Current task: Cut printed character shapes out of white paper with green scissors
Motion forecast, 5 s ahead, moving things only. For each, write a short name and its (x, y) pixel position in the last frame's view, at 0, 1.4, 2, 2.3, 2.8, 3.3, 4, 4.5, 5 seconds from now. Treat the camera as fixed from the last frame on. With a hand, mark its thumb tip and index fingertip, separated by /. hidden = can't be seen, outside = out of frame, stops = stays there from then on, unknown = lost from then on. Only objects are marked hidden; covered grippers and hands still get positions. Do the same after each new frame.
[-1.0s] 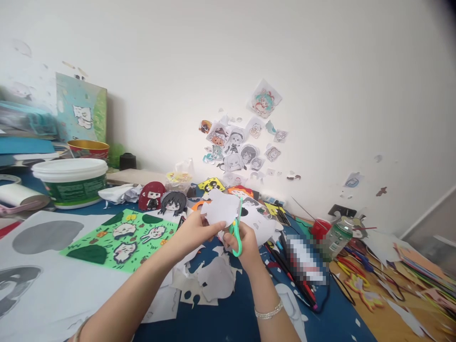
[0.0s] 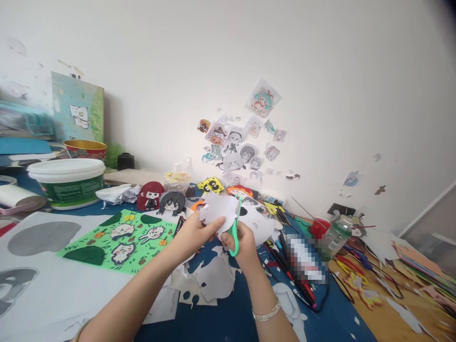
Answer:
green scissors: (235, 230) (231, 230) (232, 231) (232, 232) (233, 232) (237, 230) (238, 209) stops
rounded white character cutout: (219, 211) (214, 210) (214, 215) (214, 215) (215, 215) (221, 223) (233, 230) (232, 230) (229, 229)
left hand: (227, 219)/(217, 230) (223, 218)/(218, 226) (220, 215)/(217, 224) (217, 215)/(211, 224) (218, 216)/(212, 228) (226, 223)/(225, 225) (227, 221)/(220, 233) (226, 219)/(218, 231) (223, 218)/(217, 229)

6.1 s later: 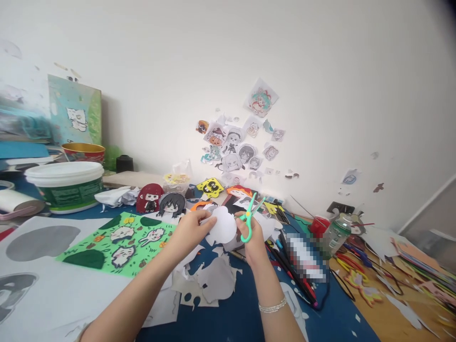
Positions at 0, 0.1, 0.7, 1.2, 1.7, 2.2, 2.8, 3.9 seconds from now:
green scissors: (248, 218) (248, 217) (254, 215) (254, 214) (257, 214) (236, 226) (226, 230) (244, 219)
rounded white character cutout: (222, 227) (223, 227) (233, 224) (234, 222) (235, 220) (221, 230) (215, 234) (219, 224)
grayish white paper cutout: (217, 278) (217, 278) (222, 278) (223, 277) (215, 244) (213, 235) (214, 244) (221, 230)
left hand: (218, 217)/(212, 227) (219, 218)/(213, 228) (217, 282)/(214, 266) (223, 288)/(218, 260) (211, 238)/(206, 239) (214, 218)/(207, 230) unknown
right hand: (236, 218)/(235, 216) (237, 219)/(236, 216) (243, 218)/(246, 214) (244, 218)/(245, 215) (246, 216)/(248, 213) (230, 230)/(229, 222) (227, 233)/(222, 223) (231, 222)/(233, 215)

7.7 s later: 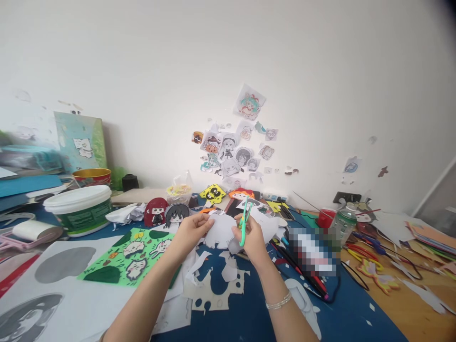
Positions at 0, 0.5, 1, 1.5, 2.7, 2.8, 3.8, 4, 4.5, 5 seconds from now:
green scissors: (244, 221) (245, 221) (247, 220) (249, 219) (268, 260) (267, 261) (256, 215) (258, 210) (254, 219) (252, 215)
white sheet with gray character prints: (261, 222) (261, 222) (261, 222) (261, 222) (243, 230) (244, 230) (231, 206) (230, 211) (227, 235) (225, 214)
rounded white character cutout: (222, 231) (223, 230) (225, 229) (225, 228) (254, 289) stops
left hand: (218, 219)/(216, 224) (219, 225)/(212, 229) (223, 236)/(213, 238) (224, 235)/(211, 236) (223, 237)/(217, 245) (223, 238)/(218, 246) (224, 224)/(225, 231) (228, 232)/(223, 215) (195, 205)/(218, 214) (183, 201)/(193, 189)
right hand: (233, 228)/(235, 220) (235, 228)/(237, 220) (236, 226)/(239, 218) (237, 225)/(240, 218) (272, 271)/(265, 263) (274, 268)/(268, 261) (247, 209)/(246, 204) (249, 209)/(247, 201) (242, 232)/(239, 214) (242, 223)/(242, 214)

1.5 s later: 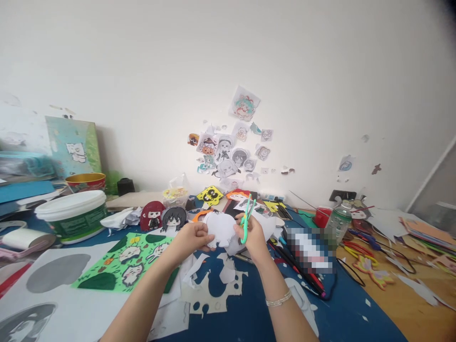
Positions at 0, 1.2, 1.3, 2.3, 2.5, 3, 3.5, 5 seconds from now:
green scissors: (246, 220) (265, 260) (264, 261) (253, 216) (255, 211) (250, 220) (249, 216) (260, 220)
white sheet with gray character prints: (261, 222) (240, 231) (241, 231) (228, 208) (227, 213) (224, 237) (222, 216) (230, 216)
rounded white character cutout: (222, 230) (251, 291) stops
left hand: (221, 238)/(208, 239) (220, 239)/(214, 247) (221, 240)/(215, 248) (220, 226)/(222, 233) (224, 234)/(220, 217) (191, 208)/(215, 216) (179, 204)/(189, 192) (207, 220)/(208, 214)
right hand: (234, 226)/(237, 219) (269, 271)/(263, 264) (272, 268)/(266, 262) (243, 210)/(242, 205) (245, 210)/(244, 202) (239, 233)/(235, 215) (238, 225)/(239, 215) (248, 217)/(248, 204)

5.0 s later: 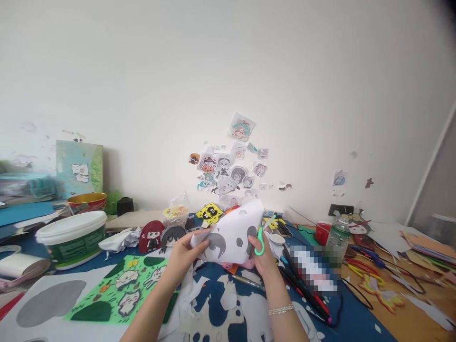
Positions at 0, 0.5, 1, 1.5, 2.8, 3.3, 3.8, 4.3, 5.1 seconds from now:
green scissors: (260, 238) (249, 236) (252, 238) (251, 239) hidden (270, 247) (255, 237) (251, 235) (256, 234)
white sheet with gray character prints: (231, 235) (221, 243) (225, 242) (224, 245) hidden (239, 259) (220, 246) (221, 238) (227, 241)
left hand: (209, 240)/(209, 233) (202, 240)/(200, 241) (208, 243)/(211, 244) (207, 255)/(205, 252) (202, 233)/(223, 234) (197, 233)/(191, 219) (173, 225)/(165, 213) (175, 225)/(167, 211) (215, 245)/(216, 239)
right hand: (249, 236)/(249, 222) (242, 241)/(245, 239) (247, 243)/(249, 240) (247, 246)/(248, 242) unknown

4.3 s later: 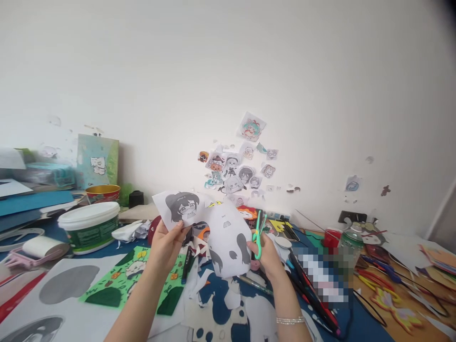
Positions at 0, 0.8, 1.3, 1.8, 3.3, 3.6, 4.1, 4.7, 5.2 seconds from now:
green scissors: (257, 236) (263, 235) (273, 233) (270, 234) (268, 239) (267, 242) (262, 241) (266, 240) (276, 236)
white sheet with gray character prints: (227, 236) (233, 240) (233, 238) (234, 236) (235, 257) (233, 251) (233, 248) (234, 249) (249, 260)
left hand: (184, 219)/(177, 206) (221, 243)/(222, 237) (214, 238)/(220, 234) (215, 236)/(214, 235) (217, 260)/(216, 254) (217, 254)/(216, 249) (217, 251)/(214, 242) (217, 255)/(214, 246) (218, 238)/(220, 245)
right hand: (247, 242)/(250, 233) (253, 239)/(255, 229) (262, 235)/(265, 229) (261, 238)/(263, 231) (263, 240)/(266, 235) (262, 243)/(265, 239) (257, 247)/(258, 244) (259, 240)/(260, 237) (269, 238)/(255, 238)

